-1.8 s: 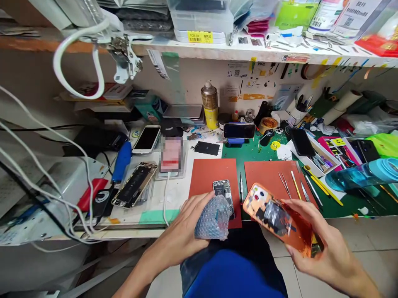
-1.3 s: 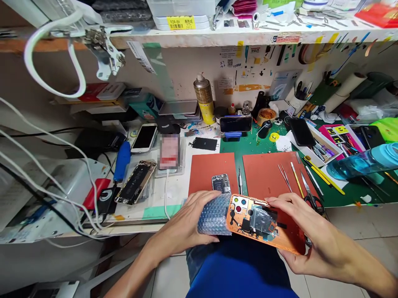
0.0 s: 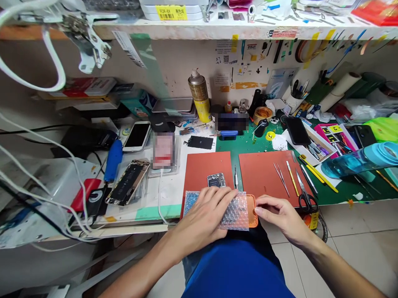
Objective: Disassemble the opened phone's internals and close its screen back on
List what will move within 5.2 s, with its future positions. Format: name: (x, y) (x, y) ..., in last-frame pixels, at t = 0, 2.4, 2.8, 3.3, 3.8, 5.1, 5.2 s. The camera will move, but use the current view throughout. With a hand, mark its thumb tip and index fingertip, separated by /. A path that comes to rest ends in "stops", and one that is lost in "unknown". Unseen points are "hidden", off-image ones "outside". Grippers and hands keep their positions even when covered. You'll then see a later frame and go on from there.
silver screwdriver with red cap: (236, 179) (236, 179) (236, 179) (237, 177) (258, 170) (220, 160) (220, 162)
left hand: (219, 225)/(240, 195) (198, 217)/(202, 220) (196, 207)/(198, 197) (199, 200)/(201, 200) (199, 188)/(201, 188) (211, 192)/(216, 184) (211, 192)/(216, 185)

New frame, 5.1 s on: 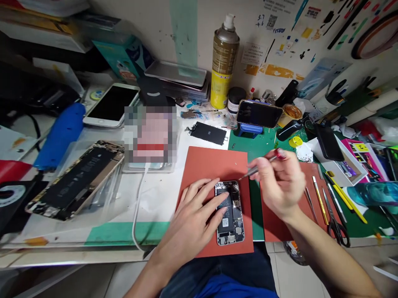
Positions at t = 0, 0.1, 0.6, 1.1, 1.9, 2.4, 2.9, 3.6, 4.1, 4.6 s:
silver screwdriver with red cap: (259, 166) (254, 169) (249, 172) (247, 174) (241, 175) (244, 174) (246, 175) (247, 174) (247, 176) (255, 167)
left hand: (222, 208)/(229, 196) (222, 207)/(230, 197) (222, 205)/(230, 196) (221, 204)/(229, 197) (222, 204)/(228, 195) (222, 204)/(228, 197) (221, 205)/(229, 197) (221, 206)/(230, 198) (221, 206)/(230, 198) (219, 195)/(223, 189)
right hand: (263, 161)/(268, 158) (249, 167)/(257, 160) (244, 171)/(246, 164) (241, 174)/(243, 165) (236, 175)/(242, 177) (240, 178)/(241, 176) (241, 178)/(242, 175) (242, 178)/(243, 173) (241, 180)/(242, 171) (250, 163)/(260, 154)

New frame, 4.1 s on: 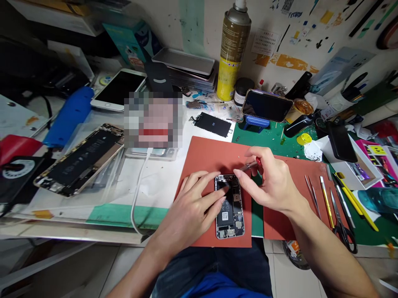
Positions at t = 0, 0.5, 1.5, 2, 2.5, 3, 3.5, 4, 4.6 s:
silver screwdriver with red cap: (248, 167) (258, 159) (289, 139) (290, 139) (256, 164) (251, 166) (244, 173) (243, 171) (247, 167)
left hand: (220, 198)/(229, 190) (218, 186)/(223, 180) (247, 154)/(246, 161) (242, 157)/(243, 161) (233, 244)/(235, 207) (233, 235)/(235, 205) stops
right hand: (242, 172)/(244, 161) (253, 154)/(265, 146) (294, 129)/(308, 129) (293, 131)/(307, 130) (247, 166)/(252, 158) (244, 166)/(248, 160) (238, 171)/(239, 176) (239, 173)/(239, 172) (242, 171)/(243, 168)

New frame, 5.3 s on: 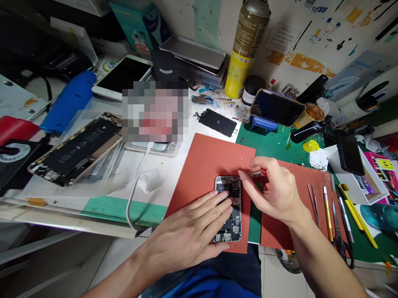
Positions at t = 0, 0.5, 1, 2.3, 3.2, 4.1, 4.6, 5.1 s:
opened silver phone with exposed battery: (228, 209) (228, 209) (228, 209) (228, 209) (223, 205) (219, 207) (210, 212) (208, 214)
silver screwdriver with red cap: (254, 174) (260, 166) (272, 159) (315, 143) (266, 172) (260, 186) stops
metal tweezers: (313, 204) (313, 204) (313, 204) (313, 204) (313, 204) (323, 203) (298, 250) (258, 255)
left hand: (231, 244)/(234, 211) (222, 227)/(231, 204) (233, 177)/(235, 183) (236, 167)/(245, 167) (228, 236)/(246, 221) (215, 232)/(237, 204) (207, 235)/(223, 207) (207, 239)/(223, 211)
right hand: (245, 177)/(247, 170) (255, 162)/(266, 155) (274, 147)/(283, 145) (319, 134)/(329, 138) (266, 185)/(261, 186) (315, 204)/(314, 201) (274, 243)/(271, 230) (250, 237)/(241, 232)

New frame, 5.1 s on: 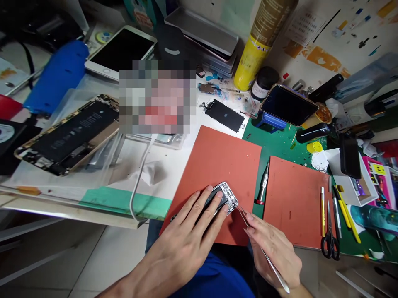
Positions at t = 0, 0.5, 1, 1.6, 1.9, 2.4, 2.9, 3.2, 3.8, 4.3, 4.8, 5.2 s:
metal tweezers: (262, 250) (256, 249) (254, 249) (251, 252) (248, 248) (249, 247) (248, 244) (247, 244) (244, 238) (239, 222) stops
right hand: (253, 233)/(247, 229) (247, 235)/(242, 228) (248, 235)/(240, 229) (248, 239)/(236, 231) (247, 240)/(236, 231) (248, 241)/(236, 230) (245, 238)/(235, 231) (246, 238)/(235, 230) (246, 240)/(235, 232) (248, 241)/(233, 232) (246, 242)/(232, 235) (243, 239)/(229, 234)

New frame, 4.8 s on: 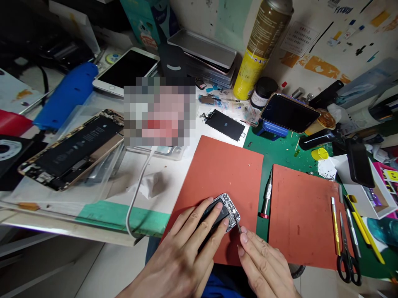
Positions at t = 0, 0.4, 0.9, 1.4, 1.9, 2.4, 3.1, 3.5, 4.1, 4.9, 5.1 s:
opened silver phone with exposed battery: (213, 220) (213, 220) (217, 222) (223, 228) (227, 240) (229, 242) (233, 242) (232, 241) (229, 241) stops
metal tweezers: (242, 238) (241, 237) (269, 267) (284, 250) (287, 252) (279, 225) stops
left hand: (208, 246)/(231, 221) (208, 245)/(231, 220) (210, 247)/(228, 221) (229, 262)/(236, 227) (228, 267)/(243, 246) (234, 269)/(245, 245) (229, 263)/(246, 244) (229, 262)/(246, 244) (241, 290)/(243, 243) (239, 293)/(244, 243) (239, 290)/(244, 242)
right hand: (251, 264)/(235, 254) (248, 260)/(232, 254) (261, 248)/(258, 244) (265, 238)/(268, 234) (265, 239)/(268, 233) (268, 225)/(271, 219) (268, 221)/(268, 218) stops

